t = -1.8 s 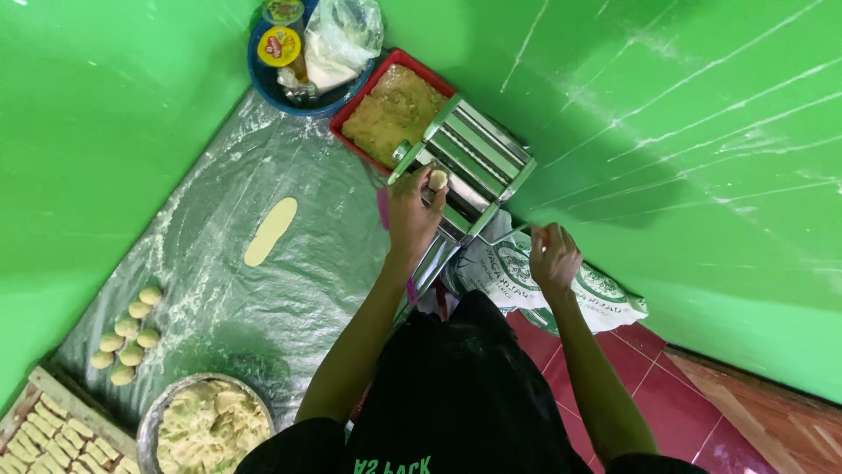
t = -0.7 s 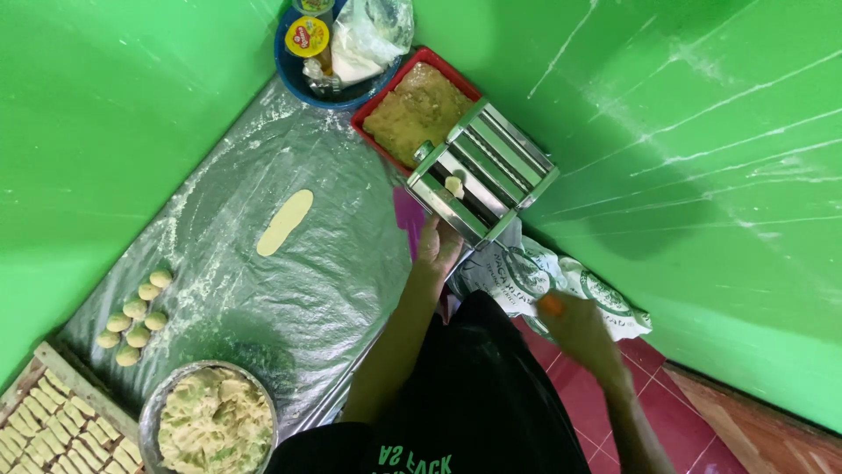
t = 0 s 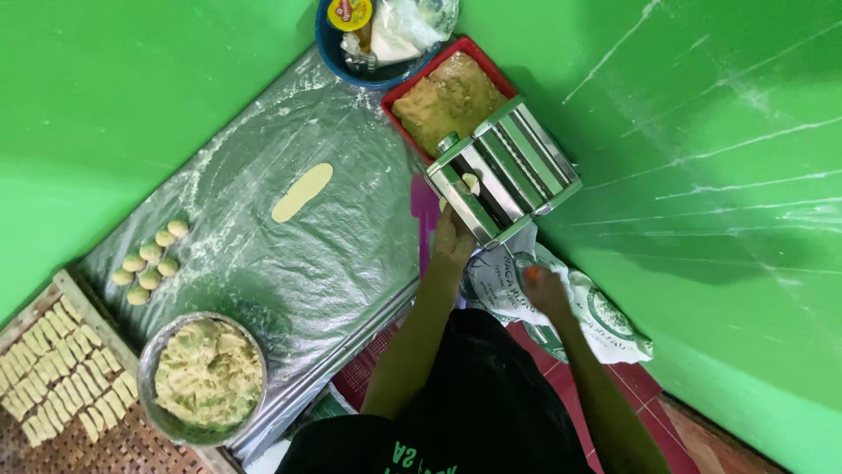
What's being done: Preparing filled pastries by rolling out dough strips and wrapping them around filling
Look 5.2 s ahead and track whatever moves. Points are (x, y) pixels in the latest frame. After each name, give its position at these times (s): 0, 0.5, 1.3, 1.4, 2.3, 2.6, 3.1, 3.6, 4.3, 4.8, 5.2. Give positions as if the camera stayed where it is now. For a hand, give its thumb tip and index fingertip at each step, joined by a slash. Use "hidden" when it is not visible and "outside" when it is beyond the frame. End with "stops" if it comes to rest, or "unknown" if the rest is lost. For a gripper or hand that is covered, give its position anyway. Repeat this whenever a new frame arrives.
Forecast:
pasta machine crank with orange handle: (531, 278) (509, 322) (572, 262) (555, 267) (616, 268) (617, 273) (573, 264) stops
piece of pale dough: (470, 184) (453, 191) (437, 206) (439, 206) (429, 217) (431, 252) (365, 292) (319, 243) (312, 206) (312, 205) (294, 213)
left hand: (450, 201)/(462, 196) (450, 201)/(462, 191) (439, 201)/(452, 197) (438, 200)/(450, 197) (406, 216)/(412, 218) (427, 249)/(433, 247) (351, 297)/(358, 284) (286, 252)/(295, 255) (287, 223)/(288, 221) (286, 223)/(283, 222) (271, 247)/(269, 242)
right hand: (518, 278)/(527, 277) (493, 323)/(513, 339) (563, 260)/(573, 271) (546, 262)/(558, 275) (588, 276)/(603, 282) (587, 265)/(594, 250) (410, 262)/(399, 261) (347, 209)/(350, 212) (337, 182)/(340, 177) (335, 181)/(337, 175) (343, 183)/(347, 175)

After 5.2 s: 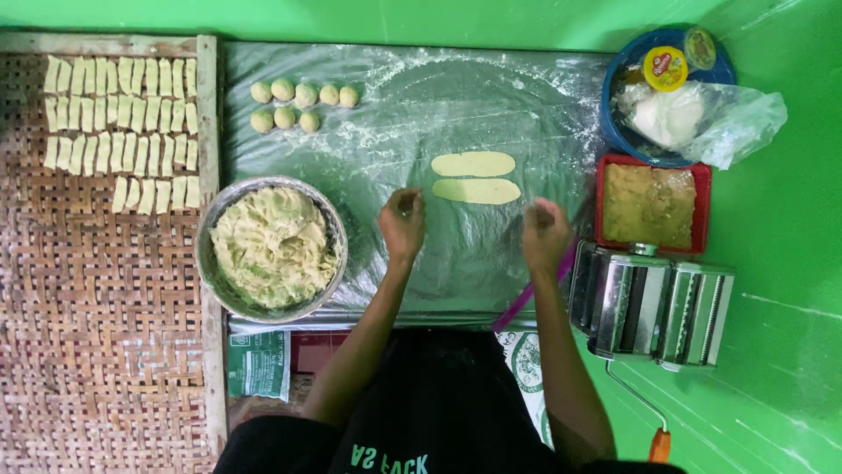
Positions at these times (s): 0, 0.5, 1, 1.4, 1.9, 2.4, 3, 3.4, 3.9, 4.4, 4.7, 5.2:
piece of pale dough: (309, 121) (309, 121) (309, 121) (309, 121) (327, 117) (387, 290) (522, 406) (557, 444) (591, 414) (598, 388) (599, 385) (596, 357)
left hand: (420, 200)/(422, 194) (417, 282)/(430, 282) (363, 299)/(374, 291) (320, 259)/(333, 252) (299, 240)/(315, 234) (387, 287)/(390, 269) (543, 433)/(541, 397) (588, 473)/(574, 463) (619, 444)/(602, 436) (618, 417)/(613, 404) (611, 392)/(600, 386) (613, 364)/(602, 360)
right hand: (527, 208)/(535, 204) (434, 288)/(437, 291) (411, 290)/(406, 280) (359, 196)/(363, 186) (317, 129)/(325, 109) (372, 299)/(391, 289) (524, 420)/(527, 400) (551, 463)/(563, 445) (621, 450)/(593, 403) (602, 394)/(616, 376) (597, 389)/(611, 377) (598, 387)/(621, 361)

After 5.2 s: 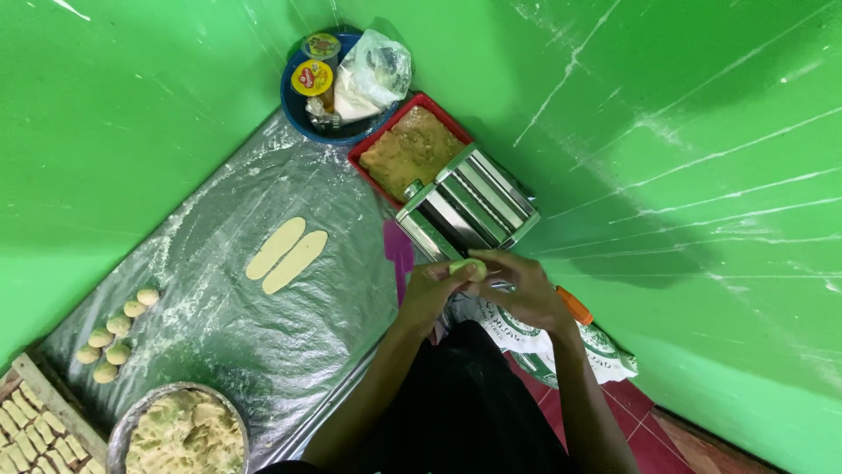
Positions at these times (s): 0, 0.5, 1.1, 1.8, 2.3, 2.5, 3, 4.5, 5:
pasta machine crank with orange handle: (574, 305) (574, 305) (574, 305) (574, 305) (574, 305) (574, 305) (574, 305) (491, 323) (516, 357)
piece of pale dough: (468, 269) (469, 265) (462, 271) (462, 278) (455, 255) (457, 246) (450, 225) stops
left hand: (471, 265)/(473, 267) (471, 269)/(466, 265) (467, 267)/(464, 272) (473, 281)/(473, 282) (453, 258)/(452, 260) (451, 252)/(451, 252) (455, 245)/(439, 213) (405, 236)/(411, 248) (425, 238)/(437, 226)
right hand: (472, 292)/(471, 258) (477, 276)/(478, 261) (466, 279)/(468, 261) (452, 287)/(454, 268) (459, 261)/(458, 249) (455, 251)/(457, 241) (444, 230)/(447, 219) (479, 318)/(482, 323) (496, 360)/(506, 371)

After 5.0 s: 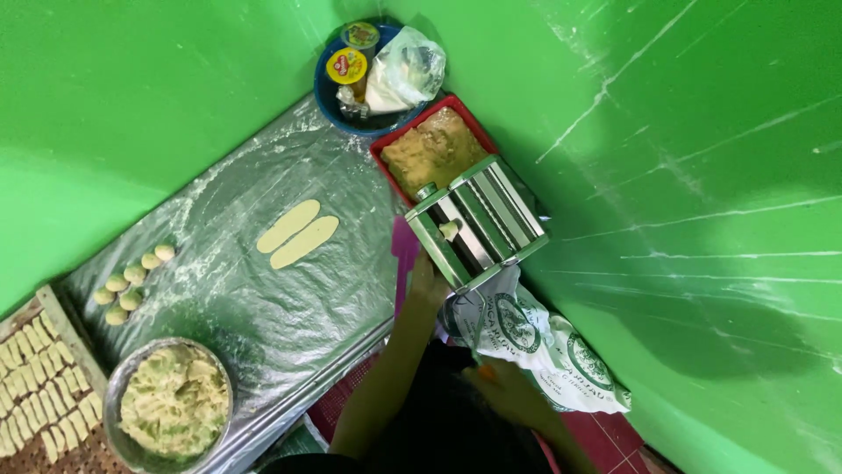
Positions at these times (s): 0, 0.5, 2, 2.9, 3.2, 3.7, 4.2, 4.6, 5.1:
pasta machine crank with orange handle: (488, 375) (557, 322) (560, 333) (470, 371) (519, 361) (555, 307) (529, 330) (523, 340) (523, 340)
piece of pale dough: (450, 229) (450, 229) (420, 251) (407, 251) (405, 253) (405, 255) (400, 277) (437, 304) (459, 307)
left hand: (422, 242)/(437, 233) (403, 253)/(416, 242) (431, 253)/(436, 245) (373, 249)/(398, 240) (382, 256)/(398, 248) (375, 251)/(398, 248) (370, 279)/(392, 269) (422, 314)/(430, 301) (429, 315)/(435, 307)
right hand: (469, 374)/(479, 386) (542, 315)/(552, 327) (541, 330)/(554, 346) (453, 369)/(474, 383) (502, 358)/(517, 372) (539, 297)/(551, 310) (507, 319)/(521, 311) (478, 297)/(458, 294) (493, 306)/(492, 289)

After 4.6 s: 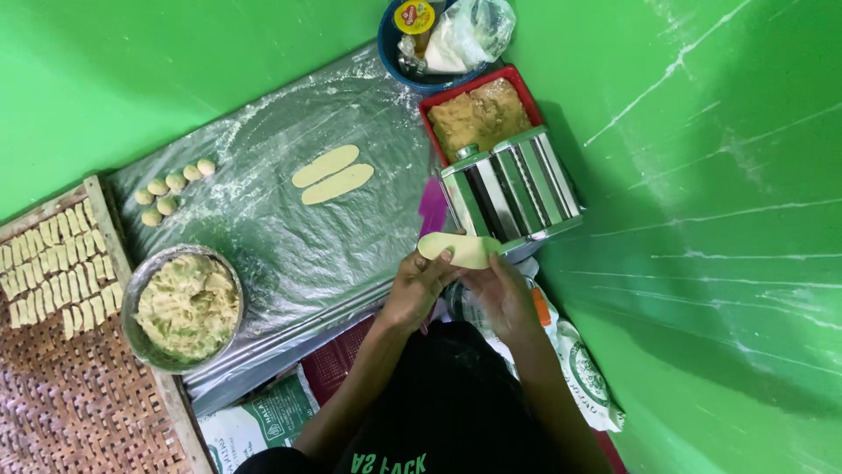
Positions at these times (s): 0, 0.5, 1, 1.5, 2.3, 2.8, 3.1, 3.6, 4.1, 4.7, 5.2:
piece of pale dough: (459, 250) (480, 259) (484, 255) (460, 249) (457, 241) (467, 240) (499, 214) (502, 189) (499, 189) (491, 193) (459, 200)
left hand: (446, 249)/(455, 241) (451, 254)/(457, 251) (453, 254)/(459, 251) (441, 249)/(438, 241) (430, 237)/(426, 234) (436, 232)/(443, 231) (458, 213)/(460, 216) (470, 206)/(471, 191) (473, 182)/(478, 168) (500, 234)/(477, 168) (445, 211)/(451, 220)
right hand: (499, 253)/(480, 247) (512, 266)/(514, 253) (511, 252)/(512, 250) (492, 246)/(499, 244) (482, 235)/(490, 232) (486, 234)/(494, 229) (522, 205)/(528, 200) (518, 187)/(519, 173) (507, 187)/(509, 174) (502, 190)/(500, 180) (445, 225)/(448, 209)

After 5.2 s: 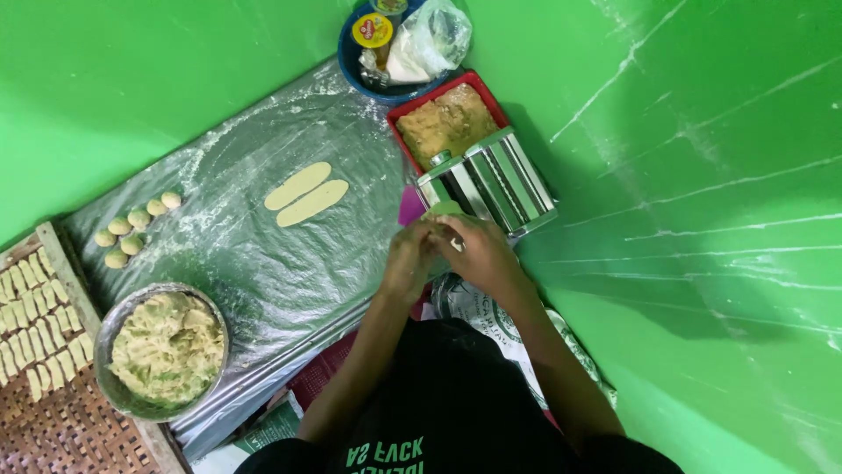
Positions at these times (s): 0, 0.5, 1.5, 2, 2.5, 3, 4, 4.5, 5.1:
pasta machine crank with orange handle: (527, 299) (530, 296) (491, 337) (559, 295) (544, 286) (481, 321) (549, 288) (464, 335) (549, 305)
piece of pale dough: (443, 211) (436, 212) (457, 203) (478, 186) (477, 201) (477, 201) (434, 225) (418, 230) (406, 223)
left hand: (430, 223)/(437, 230) (428, 214)/(433, 208) (452, 200)/(454, 185) (498, 196)/(486, 160) (436, 230)/(431, 214) (450, 231)/(452, 220) (434, 232)/(430, 227) (420, 229)/(406, 217) (400, 225)/(387, 205)
right hand: (432, 237)/(433, 220) (525, 302)/(544, 291) (472, 338)/(485, 347) (534, 291)/(549, 303) (529, 279)/(541, 294) (468, 319)/(479, 330) (530, 282)/(538, 288) (444, 340)/(469, 352) (533, 297)/(545, 317)

